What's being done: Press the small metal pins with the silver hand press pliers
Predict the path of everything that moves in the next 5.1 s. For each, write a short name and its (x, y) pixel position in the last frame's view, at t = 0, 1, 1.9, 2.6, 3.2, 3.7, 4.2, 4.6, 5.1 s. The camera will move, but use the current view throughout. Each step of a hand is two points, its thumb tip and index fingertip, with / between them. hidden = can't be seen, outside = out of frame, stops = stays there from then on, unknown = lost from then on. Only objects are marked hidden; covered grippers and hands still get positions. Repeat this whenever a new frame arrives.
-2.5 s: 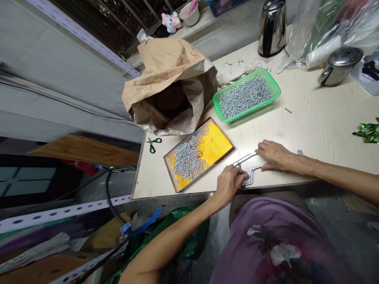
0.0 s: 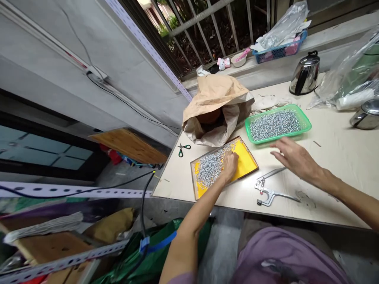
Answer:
silver hand press pliers: (272, 189) (276, 188) (277, 193) (287, 190) (284, 188) (269, 189) (268, 190) (268, 190) (271, 187)
small metal pin: hidden (259, 193) (259, 199) hidden hidden hidden (250, 168) hidden hidden
left hand: (235, 156)/(237, 159) (264, 199)/(258, 202) (261, 203)/(257, 208) (283, 196)/(283, 189) (285, 192)/(286, 185) (299, 210)/(299, 199) (242, 173)/(244, 173) (230, 151)/(232, 154) (243, 165)/(243, 168)
right hand: (273, 151)/(268, 149) (290, 198)/(285, 196) (287, 197)/(281, 181) (289, 194)/(287, 188) (288, 189)/(285, 180) (268, 180)/(266, 184) (253, 167)/(250, 170) (271, 147)/(264, 141) (288, 196)/(283, 198)

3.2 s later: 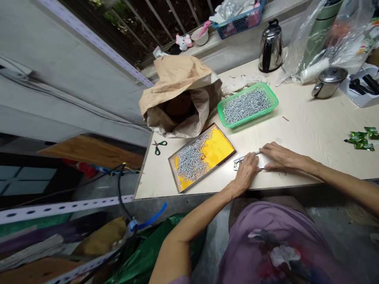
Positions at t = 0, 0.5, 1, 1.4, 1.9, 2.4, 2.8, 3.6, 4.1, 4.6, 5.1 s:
silver hand press pliers: (256, 163) (244, 168) (240, 169) (240, 169) (244, 165) (247, 166) (247, 166) (247, 169) (253, 165) (257, 161) (254, 159)
small metal pin: hidden hidden hidden hidden (221, 150) (238, 173) (238, 175) (238, 178) hidden hidden hidden
left hand: (260, 167)/(262, 161) (272, 180)/(273, 171) (218, 157)/(221, 158) (207, 139)/(210, 141) (220, 150)/(221, 153) (240, 174)/(237, 177) (240, 177)/(237, 180) (238, 179)/(237, 183) (253, 175)/(253, 157) (257, 164)/(255, 159) (259, 165)/(258, 155)
right hand: (263, 164)/(260, 156) (245, 160)/(244, 164) (225, 149)/(223, 153) (239, 127)/(233, 122) (261, 170)/(258, 173) (261, 173)/(258, 175) (261, 173)/(258, 173) (256, 171)/(247, 153) (262, 174)/(253, 155) (262, 160)/(260, 158) (262, 160)/(257, 149)

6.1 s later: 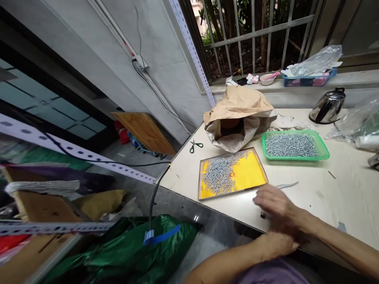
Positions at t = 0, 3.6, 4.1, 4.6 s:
right hand: (265, 193)/(256, 192) (287, 115)/(284, 115) (279, 142)/(284, 133) (272, 142)/(275, 136)

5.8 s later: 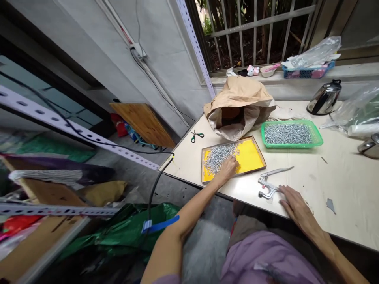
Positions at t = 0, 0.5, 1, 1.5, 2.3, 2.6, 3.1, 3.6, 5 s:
silver hand press pliers: (272, 182) (268, 186) (266, 188) (265, 188) (266, 188) (266, 188) (266, 190) (273, 189) (273, 185)
small metal pin: hidden (260, 184) (262, 188) (262, 189) (261, 191) (261, 191) (261, 192) hidden (265, 189)
left hand: (236, 164)/(236, 168) (263, 186)/(260, 189) (264, 190)/(260, 193) (262, 193)/(258, 194) (261, 194)/(258, 196) (261, 194)/(259, 196) (260, 193)/(257, 197) (278, 195)/(284, 176) (264, 188)/(260, 192)
right hand: (282, 199)/(276, 186) (282, 190)/(276, 186) (283, 191)/(276, 188) (284, 191)/(278, 193) (278, 197)/(276, 170) (278, 194)/(276, 170) (281, 193)/(282, 181) (286, 198)/(284, 178) (290, 190)/(285, 192)

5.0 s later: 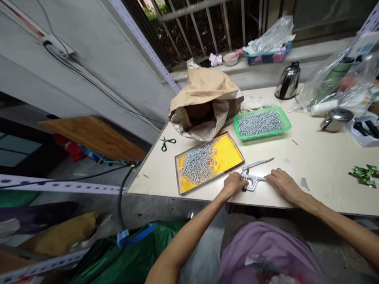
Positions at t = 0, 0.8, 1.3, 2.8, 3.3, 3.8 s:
silver hand press pliers: (256, 174) (261, 181) (264, 176) stops
small metal pin: (247, 182) (252, 188) (252, 182) (246, 180) (253, 184) (253, 184)
left hand: (246, 182)/(243, 186) (257, 192)/(250, 195) (250, 181)/(248, 187) (245, 178)/(244, 180) (255, 184)/(250, 189) (258, 188)/(251, 190)
right hand: (269, 178)/(265, 180) (281, 182)/(275, 186) (279, 184)/(274, 181) (268, 170)/(264, 169) (276, 182)/(274, 187) (280, 184)/(276, 189)

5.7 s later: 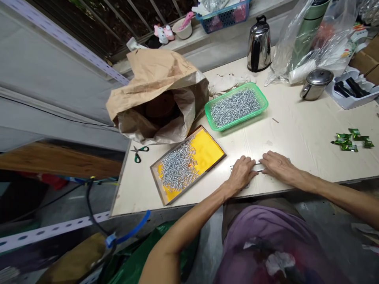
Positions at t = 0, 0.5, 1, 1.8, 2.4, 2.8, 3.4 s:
silver hand press pliers: (256, 166) (250, 166) (244, 165) (240, 171) (237, 176) (242, 168) (247, 162)
small metal pin: hidden hidden hidden hidden hidden (214, 166) (231, 173)

